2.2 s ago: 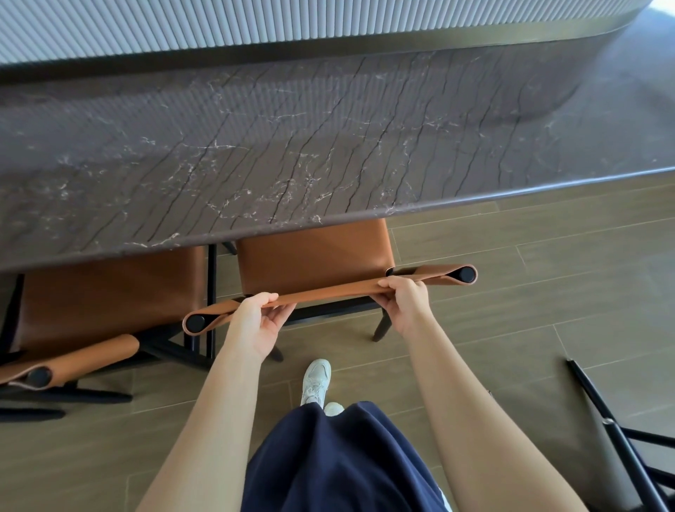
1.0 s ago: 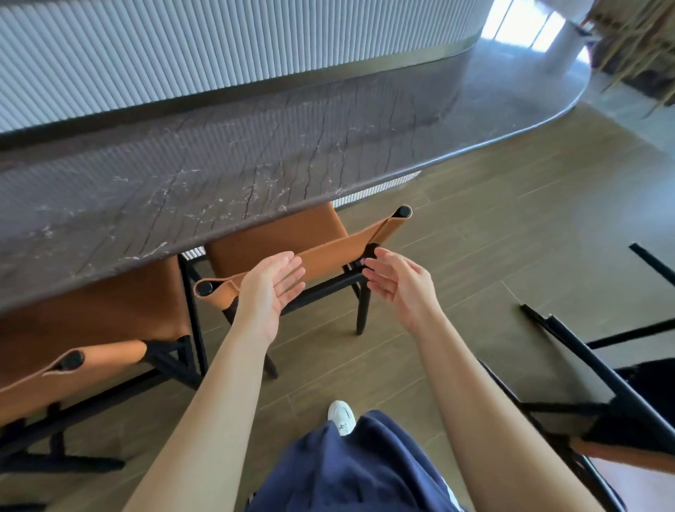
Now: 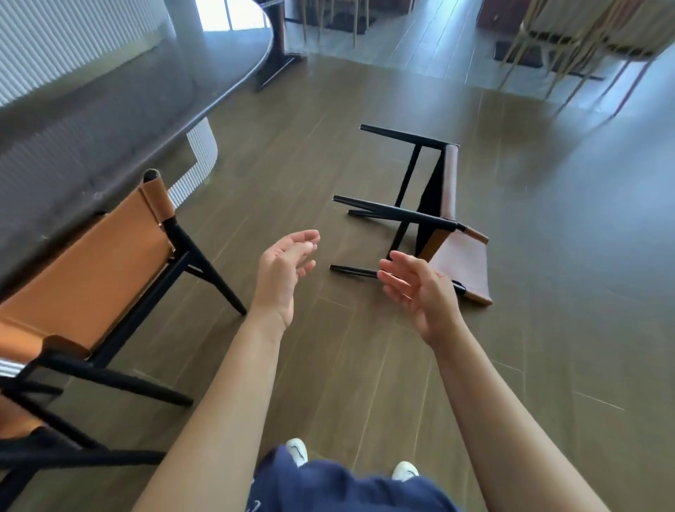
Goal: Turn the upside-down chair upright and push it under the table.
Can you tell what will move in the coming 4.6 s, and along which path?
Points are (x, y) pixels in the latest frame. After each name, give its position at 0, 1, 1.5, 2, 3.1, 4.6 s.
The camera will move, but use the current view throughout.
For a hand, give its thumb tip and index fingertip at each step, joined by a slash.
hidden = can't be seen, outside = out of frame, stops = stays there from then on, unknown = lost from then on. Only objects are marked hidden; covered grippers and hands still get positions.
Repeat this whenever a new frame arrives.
left hand: (307, 247)/(319, 236) (628, 210)/(650, 200) (658, 174)/(673, 166) outside (621, 104)/(624, 94) (529, 197)/(525, 192)
right hand: (405, 259)/(388, 256) outside outside outside outside/(664, 101) (526, 177)/(524, 179)

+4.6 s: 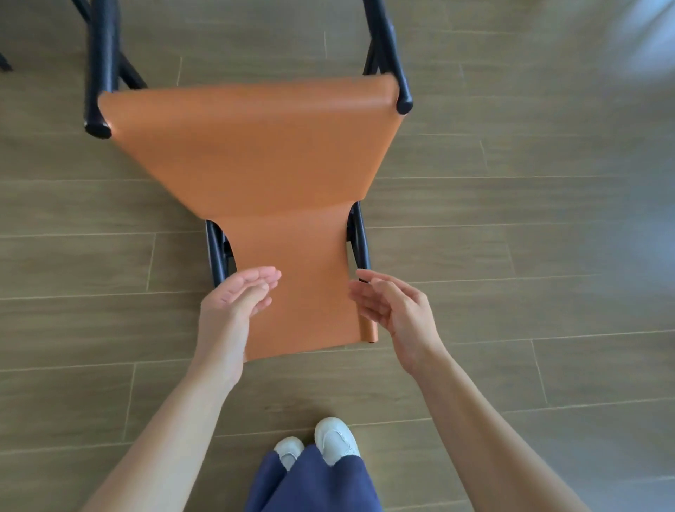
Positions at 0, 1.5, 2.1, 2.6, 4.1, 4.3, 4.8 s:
tan leather chair with black frame: (283, 206) (283, 206) (283, 206) (283, 206) (281, 211) (274, 197) (249, 91)
left hand: (264, 287)/(275, 271) (284, 321)/(288, 312) (289, 341)/(295, 329) (289, 349)/(297, 335) (258, 346)/(272, 333) (239, 339)/(258, 324) (196, 241)/(231, 207)
right hand: (374, 283)/(356, 274) (326, 317)/(316, 314) (334, 335)/(328, 333) (333, 339)/(331, 343) (326, 340)/(327, 329) (323, 323)/(322, 316) (321, 219)/(309, 215)

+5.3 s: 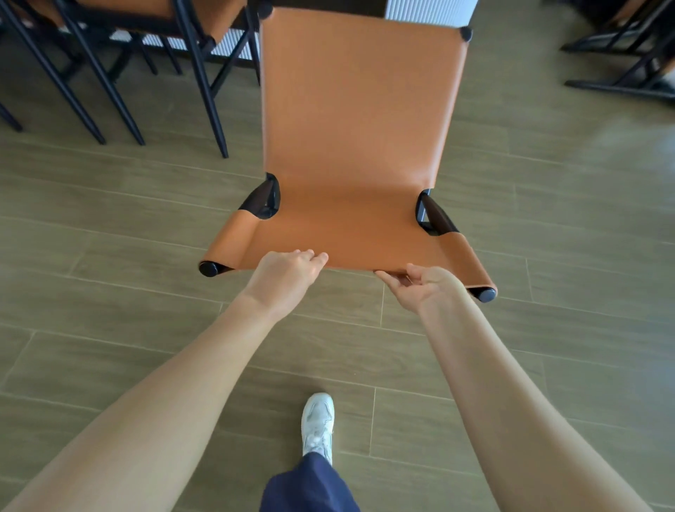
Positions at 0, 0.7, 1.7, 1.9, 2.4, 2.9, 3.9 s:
tan leather chair with black frame: (350, 174) (354, 46) outside outside outside outside outside
left hand: (288, 259)/(322, 239) (307, 128)/(331, 111) outside outside outside outside outside
right hand: (400, 263)/(395, 259) (414, 122)/(425, 115) (420, 11)/(422, 16) outside/(423, 3) outside/(423, 1) outside outside

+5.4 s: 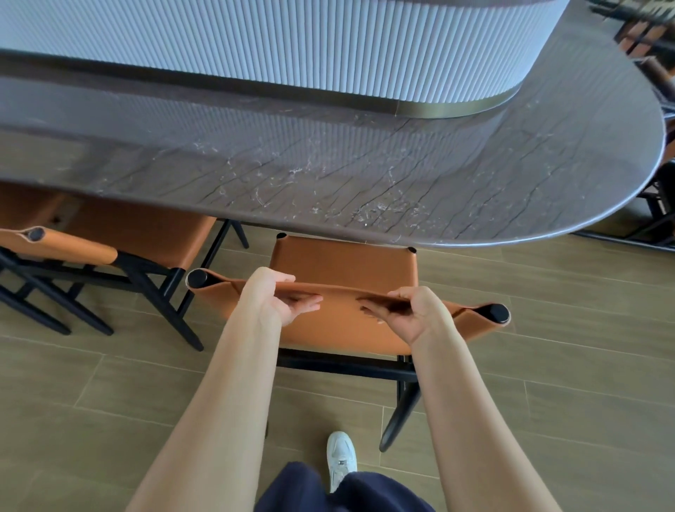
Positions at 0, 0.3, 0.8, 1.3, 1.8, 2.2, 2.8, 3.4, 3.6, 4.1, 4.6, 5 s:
tan leather chair with black frame: (343, 306) (345, 288) (341, 275) (333, 280) (304, 253) (303, 235) (302, 238) (300, 246) (300, 246) (301, 250) (309, 265) (309, 265)
left hand: (300, 281)/(300, 283) (301, 269)/(305, 264) (305, 249)/(307, 243) (297, 254)/(296, 245) (265, 236)/(262, 223) (266, 221)/(265, 209) (265, 231)/(262, 221) (262, 240)/(260, 230) (263, 240)/(260, 230) (264, 239)/(261, 230) (280, 248)/(287, 246) (338, 300)/(343, 291)
right hand: (385, 298)/(386, 291) (386, 280)/(383, 271) (388, 266)/(379, 260) (387, 271)/(384, 263) (342, 245)/(346, 235) (335, 237)/(341, 227) (335, 244)/(339, 236) (331, 252)/(338, 245) (331, 252)/(337, 244) (329, 252)/(329, 248) (366, 260)/(359, 257) (446, 317)/(431, 308)

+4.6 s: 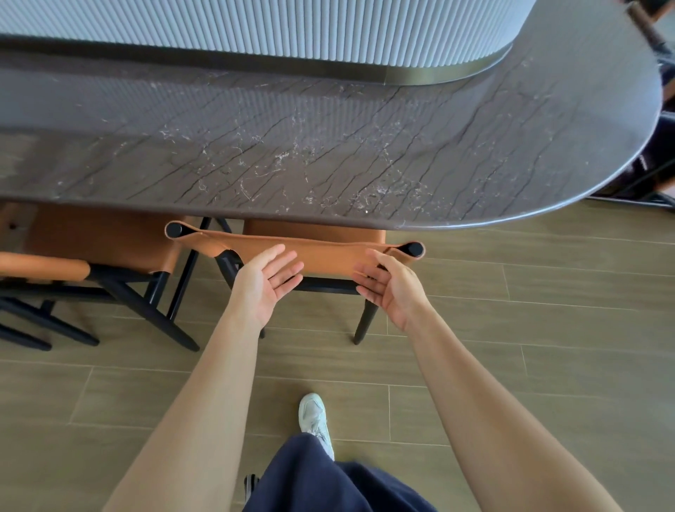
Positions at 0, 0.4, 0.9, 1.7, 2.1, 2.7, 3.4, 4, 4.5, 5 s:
left hand: (280, 254)/(287, 249) (357, 312)/(361, 300) (524, 338)/(531, 320) outside outside outside outside outside outside outside
right hand: (377, 258)/(368, 254) (477, 321)/(459, 311) outside/(666, 376) outside outside outside outside outside outside outside

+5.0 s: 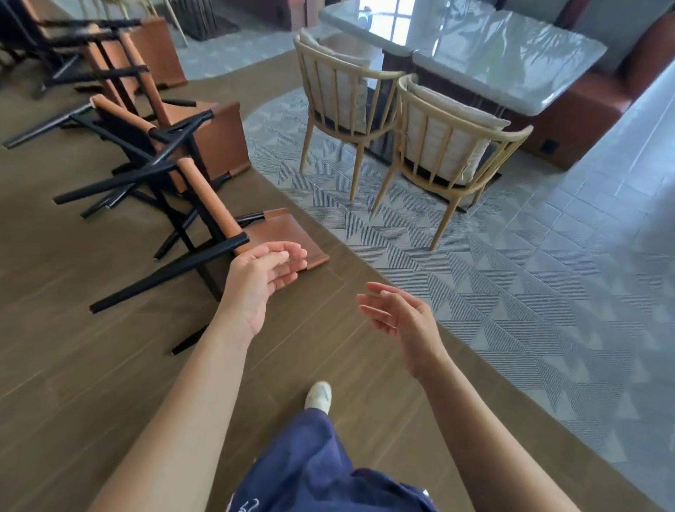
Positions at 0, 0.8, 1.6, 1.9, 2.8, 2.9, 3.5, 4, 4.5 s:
left hand: (285, 253)/(299, 244) (316, 134)/(321, 124) (334, 112)/(336, 104) (318, 102)/(320, 93) (293, 77)/(293, 71) (293, 81)/(293, 75) (296, 156)/(297, 149) (290, 200)/(291, 194) (292, 215)/(292, 211)
right hand: (381, 292)/(366, 283) (388, 153)/(377, 147) (391, 97)/(381, 98) (371, 85)/(362, 90) (330, 62)/(323, 66) (328, 66)/(320, 70) (314, 144)/(308, 148) (303, 193)/(298, 195) (297, 209)/(293, 212)

